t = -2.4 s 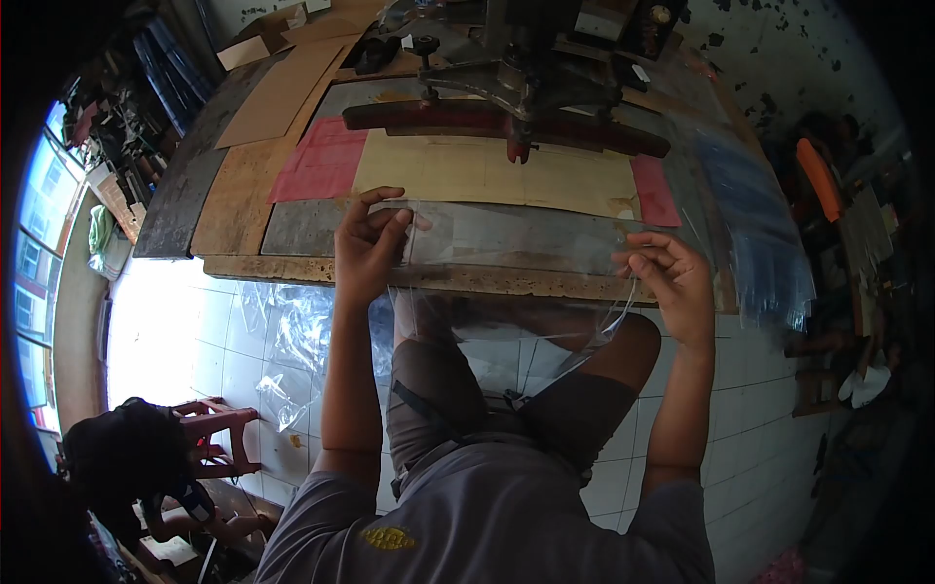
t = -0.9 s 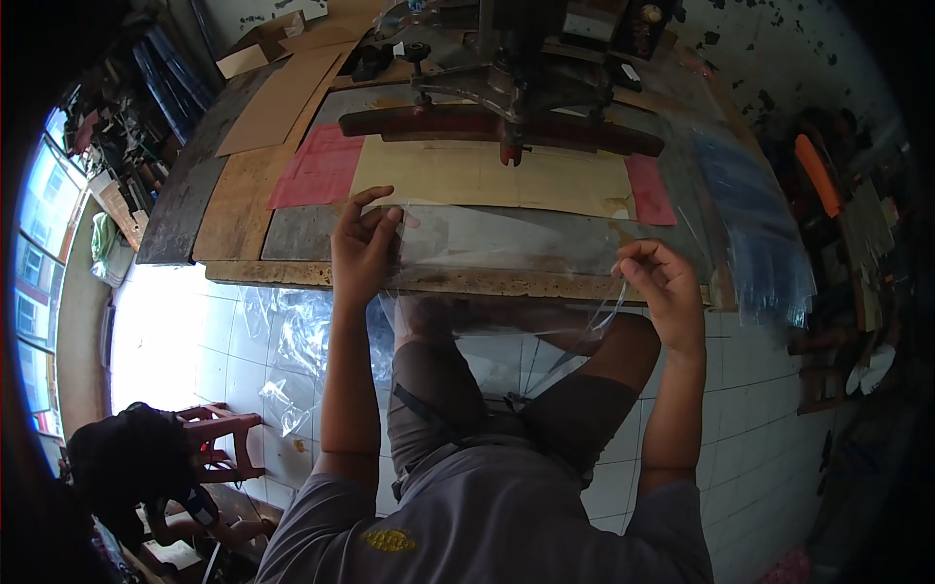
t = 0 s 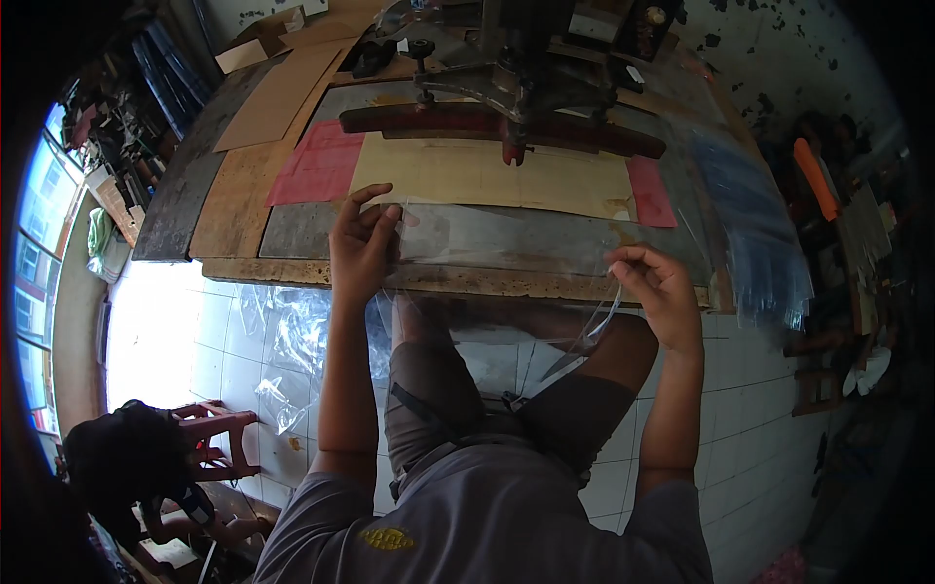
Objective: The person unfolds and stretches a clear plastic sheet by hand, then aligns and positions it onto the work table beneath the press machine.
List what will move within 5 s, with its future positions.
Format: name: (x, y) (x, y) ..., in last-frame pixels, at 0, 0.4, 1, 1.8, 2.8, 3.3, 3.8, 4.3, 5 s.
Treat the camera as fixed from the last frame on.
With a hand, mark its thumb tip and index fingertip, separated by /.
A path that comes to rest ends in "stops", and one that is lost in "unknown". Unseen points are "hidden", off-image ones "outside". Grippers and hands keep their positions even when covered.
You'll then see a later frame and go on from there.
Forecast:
clear plastic sheet: (503, 286) (502, 287) (499, 287) (504, 287) (505, 306) (519, 299) (517, 285) (511, 282) (509, 247)
left hand: (394, 210)/(388, 187) (395, 210)/(389, 188) (394, 211)/(388, 188) (398, 210)/(391, 187) (382, 300)/(381, 297) (399, 225)/(398, 212) (398, 217)/(404, 211) (411, 175)/(407, 170) (418, 164)/(422, 158)
right hand: (616, 266)/(608, 259) (615, 267)/(611, 261) (610, 261)/(605, 258) (624, 246)/(612, 244) (611, 292)/(610, 286) (652, 236)/(643, 238) (651, 229)/(644, 229) (601, 191)/(604, 189) (595, 177)/(593, 172)

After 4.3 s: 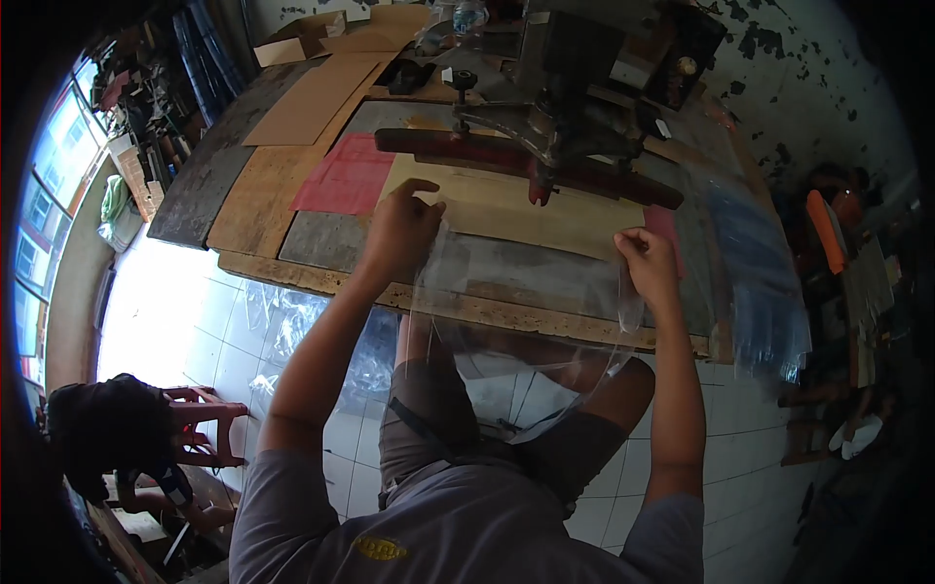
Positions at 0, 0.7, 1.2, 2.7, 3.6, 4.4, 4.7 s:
clear plastic sheet: (523, 318) (525, 284) (534, 268) (532, 260) (529, 261) (531, 264) (531, 270)
left hand: (439, 203)/(435, 198) (446, 192)/(451, 187) (453, 185)/(456, 179) (450, 183)/(455, 177) (448, 182)/(455, 175) (445, 190)/(447, 186) (442, 194)/(444, 188)
right hand: (618, 239)/(620, 236) (614, 225)/(612, 219) (620, 216)/(614, 207) (622, 215)/(616, 205) (619, 214)/(615, 203) (621, 215)/(618, 208) (627, 213)/(628, 211)

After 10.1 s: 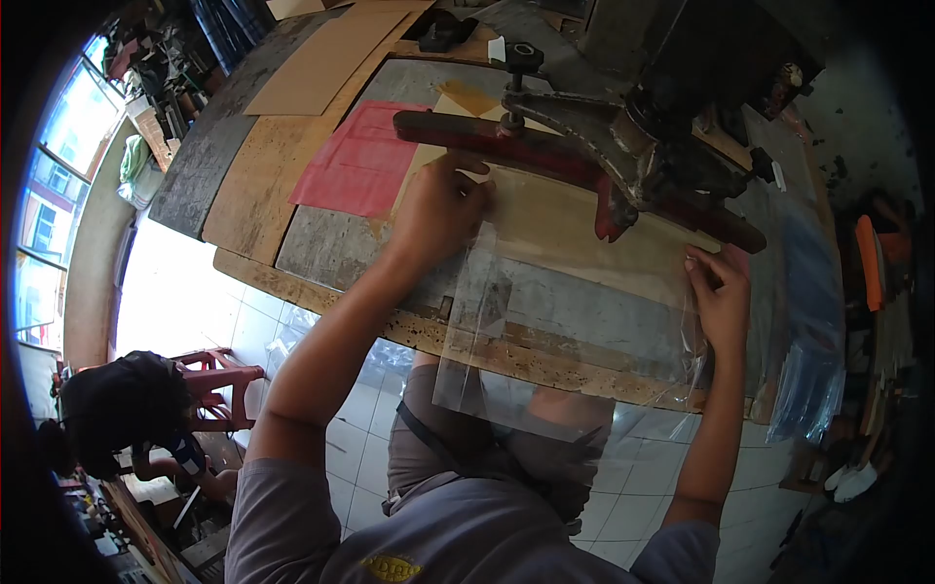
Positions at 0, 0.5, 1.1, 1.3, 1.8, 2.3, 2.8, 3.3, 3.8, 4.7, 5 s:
left hand: (487, 186)/(479, 190) (491, 185)/(458, 191) (494, 180)/(451, 190) (493, 179)/(453, 190) (493, 178)/(455, 191) (501, 178)/(460, 191) (499, 177)/(461, 189) (494, 180)/(459, 195) (495, 180)/(454, 188) (449, 244)/(435, 236) (399, 332)/(389, 306)
right hand: (692, 263)/(693, 248) (693, 263)/(693, 247) (694, 260)/(694, 245) (696, 259)/(697, 244) (696, 260)/(696, 246) (699, 256)/(698, 241) (699, 255)/(698, 239) (697, 254)/(697, 240) (699, 254)/(699, 240) (721, 322)/(717, 299) (721, 414)/(733, 379)

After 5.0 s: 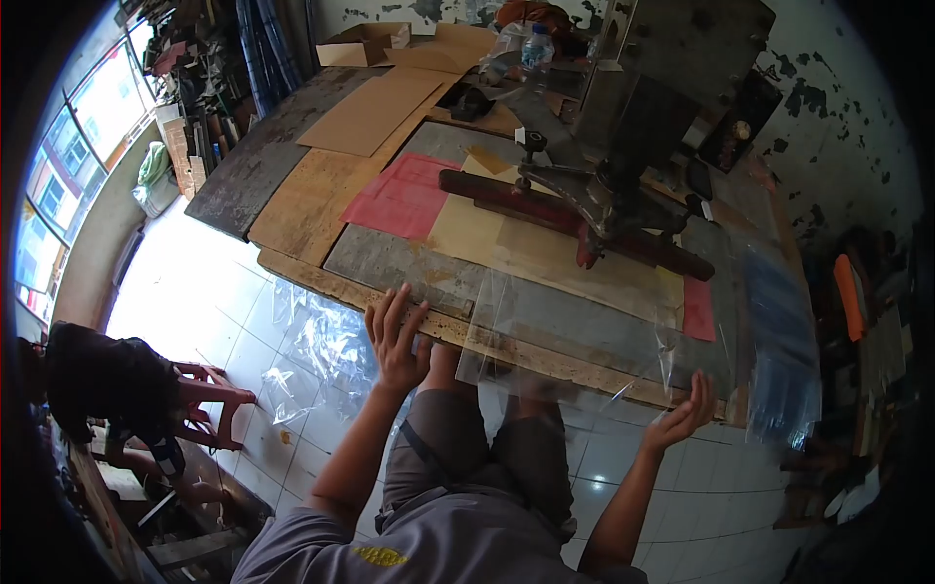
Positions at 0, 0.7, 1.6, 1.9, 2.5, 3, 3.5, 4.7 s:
left hand: (427, 327)/(422, 305) (442, 331)/(408, 317) stops
right hand: (690, 401)/(697, 375) (676, 417)/(692, 389) stops

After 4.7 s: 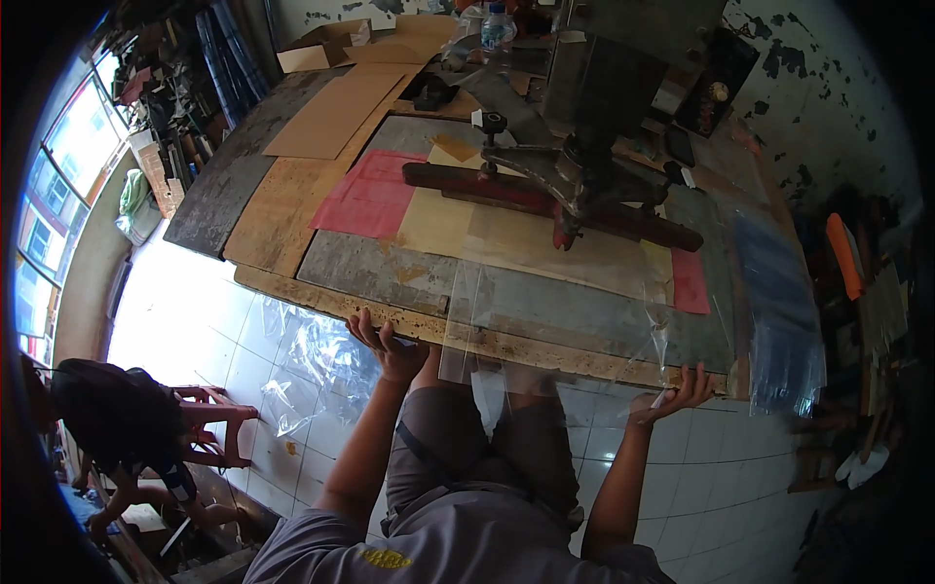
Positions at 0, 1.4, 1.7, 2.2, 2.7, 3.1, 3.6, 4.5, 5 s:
clear plastic sheet: (555, 310) (555, 310) (555, 310) (555, 310) (555, 310) (553, 305) (553, 313) (546, 333) (547, 353)
left hand: (424, 327)/(388, 320) (423, 328)/(389, 320) (425, 326)/(389, 320) (417, 332)/(388, 318) (435, 269)/(441, 252) (468, 244)/(480, 221) (465, 246)/(479, 226) (474, 272)/(461, 220) (456, 277)/(454, 283)

